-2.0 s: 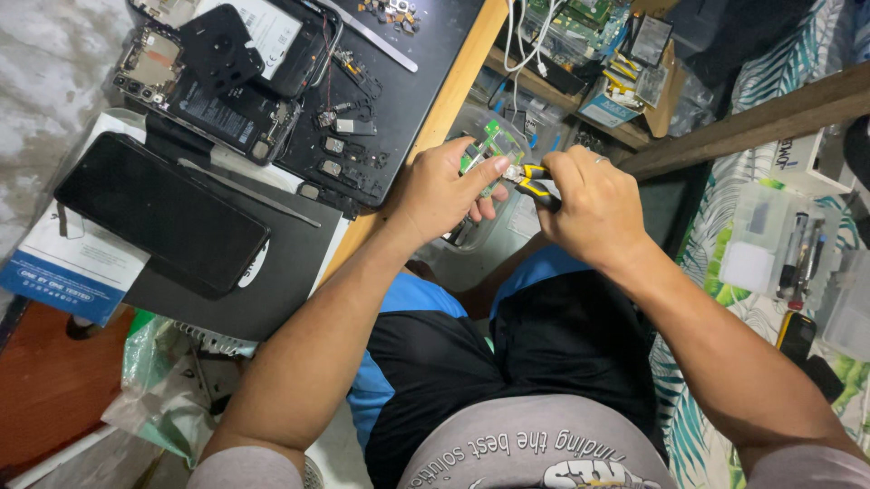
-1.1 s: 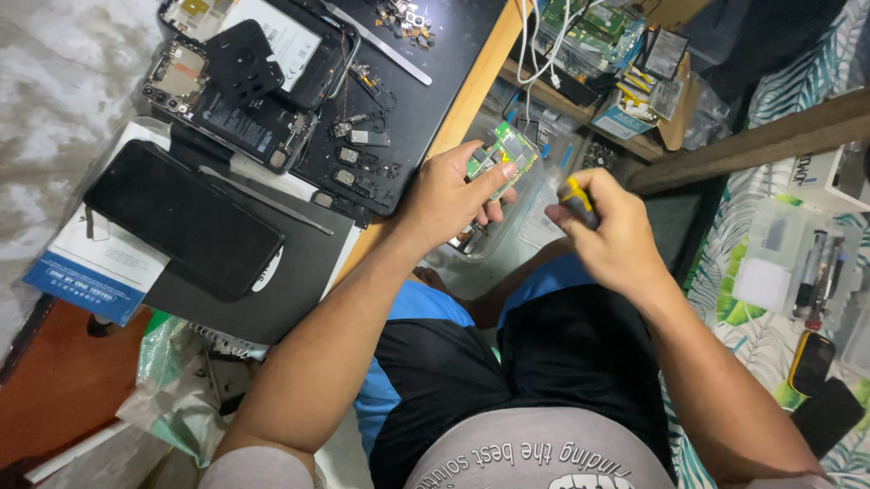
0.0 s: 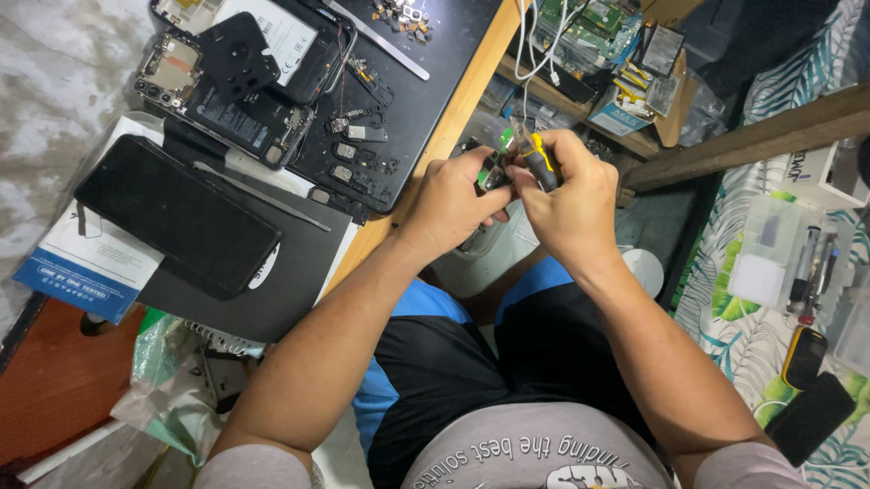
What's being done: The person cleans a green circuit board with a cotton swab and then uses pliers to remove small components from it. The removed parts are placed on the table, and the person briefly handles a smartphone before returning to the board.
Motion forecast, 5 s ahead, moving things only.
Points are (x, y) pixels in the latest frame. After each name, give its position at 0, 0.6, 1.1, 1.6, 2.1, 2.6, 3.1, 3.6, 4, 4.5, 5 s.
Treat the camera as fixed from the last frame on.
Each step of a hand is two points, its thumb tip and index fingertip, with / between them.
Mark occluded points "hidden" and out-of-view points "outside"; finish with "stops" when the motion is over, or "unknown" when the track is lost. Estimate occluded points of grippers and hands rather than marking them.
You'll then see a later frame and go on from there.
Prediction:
green circuit board: (498, 158) (505, 149) (616, 144) (577, 138) (503, 139) (508, 144) (510, 143) (510, 141) (508, 137) (499, 138) (509, 144)
yellow and black pliers: (538, 156) (617, 133) (460, 259) (179, 302) (515, 233) (557, 188) (552, 182) (553, 180) (551, 179) (548, 180) (561, 176)
left hand: (511, 185)/(510, 167) (520, 182)/(512, 166) (547, 157)/(537, 117) (536, 173)/(538, 138) (477, 131)/(511, 143) (485, 141)/(512, 148) (490, 142)/(513, 153) (491, 144)/(513, 152) (489, 141)/(511, 152) (503, 156)/(512, 156) (507, 164)/(514, 157)
right hand: (514, 167)/(527, 149) (563, 155)/(582, 134) (409, 291)/(411, 268) (160, 332)/(150, 308) (497, 250)/(525, 245) (545, 207)/(577, 202) (545, 201)/(570, 164) (548, 200)/(568, 161) (545, 196)/(567, 161) (542, 198)/(563, 164) (554, 194)/(576, 164)

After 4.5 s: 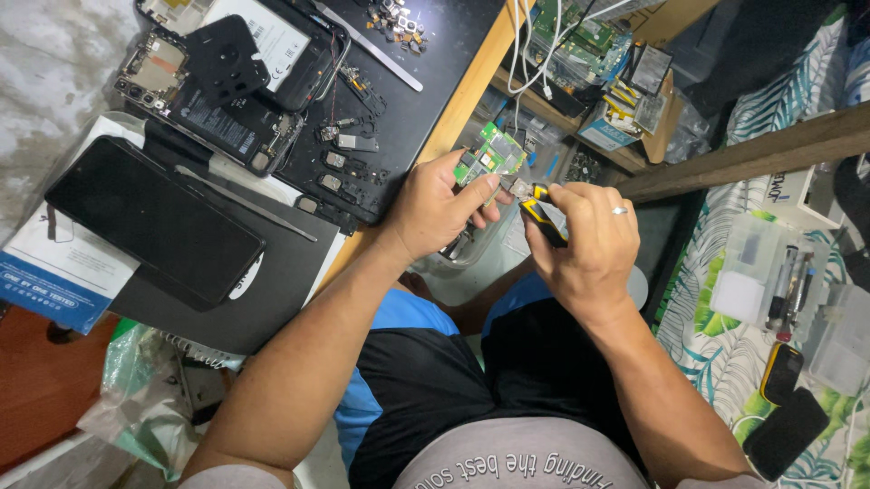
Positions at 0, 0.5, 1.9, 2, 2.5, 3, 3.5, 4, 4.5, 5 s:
green circuit board: (492, 159) (502, 165) (501, 160) (501, 161) (501, 167) (502, 172) (501, 174) (502, 171) (505, 173) (509, 164)
yellow and black pliers: (540, 205) (552, 201) (562, 205) (562, 205) (558, 208) (553, 208) (559, 205) (564, 204) (565, 207) (570, 211)
left hand: (495, 177)/(505, 177) (499, 185)/(506, 177) (497, 180)/(510, 181) (498, 180)/(510, 183) (499, 183)/(512, 186) (504, 198)/(512, 196) (503, 200)/(509, 200) (500, 186)/(509, 190) (504, 189)/(514, 190) (506, 186)/(517, 188)
right hand: (533, 222)/(555, 191) (544, 219)/(568, 191) (554, 228)/(581, 188) (553, 227)/(580, 189) (554, 225)/(574, 188) (549, 226)/(570, 193) (552, 225)/(571, 194) (564, 224)/(581, 187) (564, 229)/(582, 189) (560, 230)/(589, 194)

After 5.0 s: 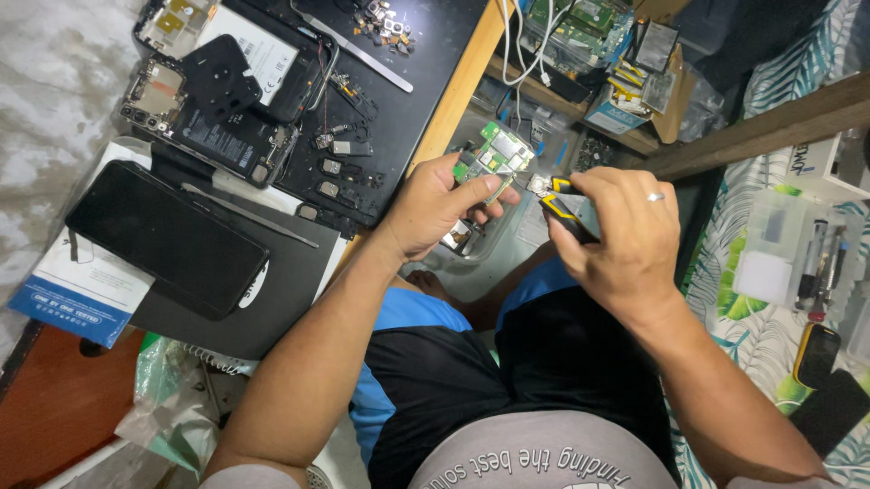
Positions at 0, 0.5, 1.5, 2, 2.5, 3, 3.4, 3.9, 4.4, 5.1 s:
left hand: (496, 180)/(508, 180) (497, 180)/(511, 177) (496, 175)/(508, 173) (488, 166)/(507, 168) (492, 164)/(507, 160) (492, 169)/(505, 156) (494, 168)/(504, 151) (496, 170)/(510, 158) (497, 170)/(513, 161) (498, 170)/(517, 164)

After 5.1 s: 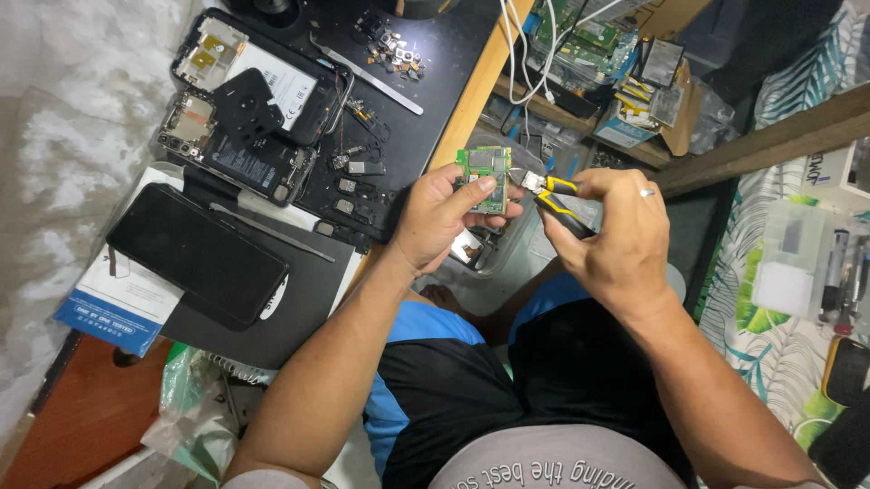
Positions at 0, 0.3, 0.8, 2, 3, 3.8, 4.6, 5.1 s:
green circuit board: (485, 178) (485, 180) (486, 183) (493, 188) (488, 197) stops
yellow and black pliers: (555, 197) (553, 198) (553, 197) (557, 210) (539, 212) (532, 209) stops
left hand: (490, 180)/(508, 173) (490, 182)/(508, 175) (490, 187)/(506, 177) (494, 196)/(509, 185) (486, 196)/(502, 197) (498, 198)/(499, 200) (482, 183)/(499, 193) (483, 184)/(499, 193)
right hand: (550, 214)/(579, 193) (550, 217)/(578, 217) (555, 223)/(576, 206) (558, 233)/(577, 221) (546, 234)/(544, 193) (549, 217)/(544, 197) (545, 225)/(538, 189) (543, 225)/(536, 193)

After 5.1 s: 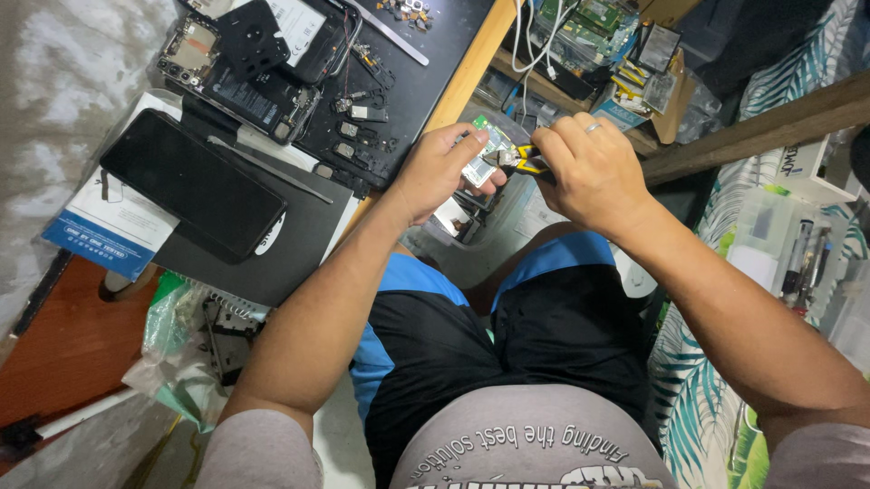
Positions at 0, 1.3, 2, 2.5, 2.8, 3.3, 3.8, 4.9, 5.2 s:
yellow and black pliers: (527, 159) (529, 154) (533, 155) (537, 157) (537, 158) (537, 157) (542, 156) (439, 150) (234, 234)
left hand: (484, 134)/(498, 147) (492, 138)/(500, 144) (490, 138)/(499, 148) (490, 137)/(499, 146) (500, 143)/(504, 148) (499, 145)/(503, 146) (496, 141)/(499, 146) (526, 152)/(525, 121) (549, 137)/(545, 115)
right hand: (540, 176)/(536, 140) (537, 174)/(543, 138) (549, 181)/(564, 155) (555, 176)/(568, 152) (552, 176)/(554, 139) (550, 173)/(557, 146) (548, 176)/(559, 141) (452, 178)/(441, 153) (267, 234)/(214, 228)

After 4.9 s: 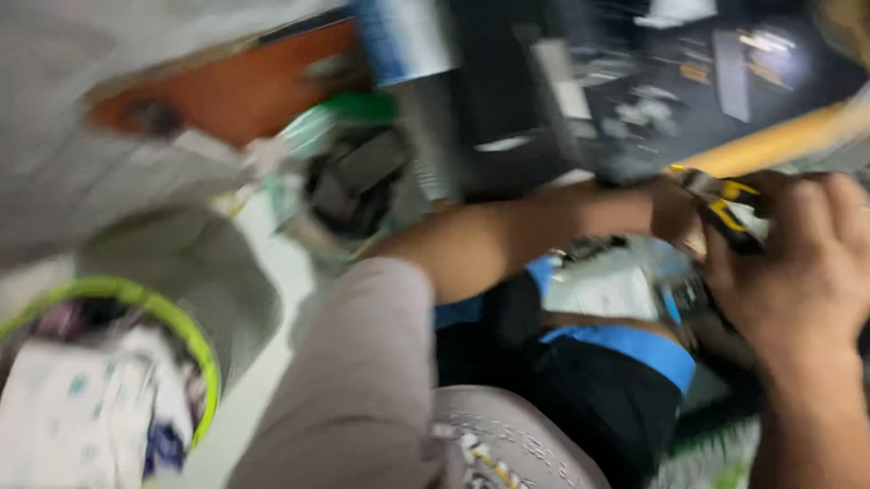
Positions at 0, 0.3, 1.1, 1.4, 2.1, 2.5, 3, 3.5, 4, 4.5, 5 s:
green circuit board: hidden hidden (773, 224) (761, 222) (752, 222) (796, 202) (674, 273) (667, 322) (688, 351) (690, 358) (674, 344)
yellow and black pliers: (727, 204) (511, 136) (359, 133) (386, 147) (418, 142) (607, 187) (834, 344) (788, 472) outside stops
left hand: (713, 252)/(734, 228) (753, 258)/(758, 237) (761, 258)/(764, 238) (760, 257)/(762, 239) (751, 249)/(753, 233) (739, 200)/(777, 195) (686, 286)/(685, 272) (680, 330)/(679, 314) (696, 361)/(689, 345) (698, 366)/(691, 350) (682, 352)/(677, 335)
right hand: (718, 234)/(748, 211) (572, 157)/(562, 120) (387, 136)/(399, 116) (423, 149)/(430, 135) (460, 158)/(460, 131) (587, 229)/(621, 205) (786, 341)/(834, 365) (762, 464)/(801, 475) outside outside outside

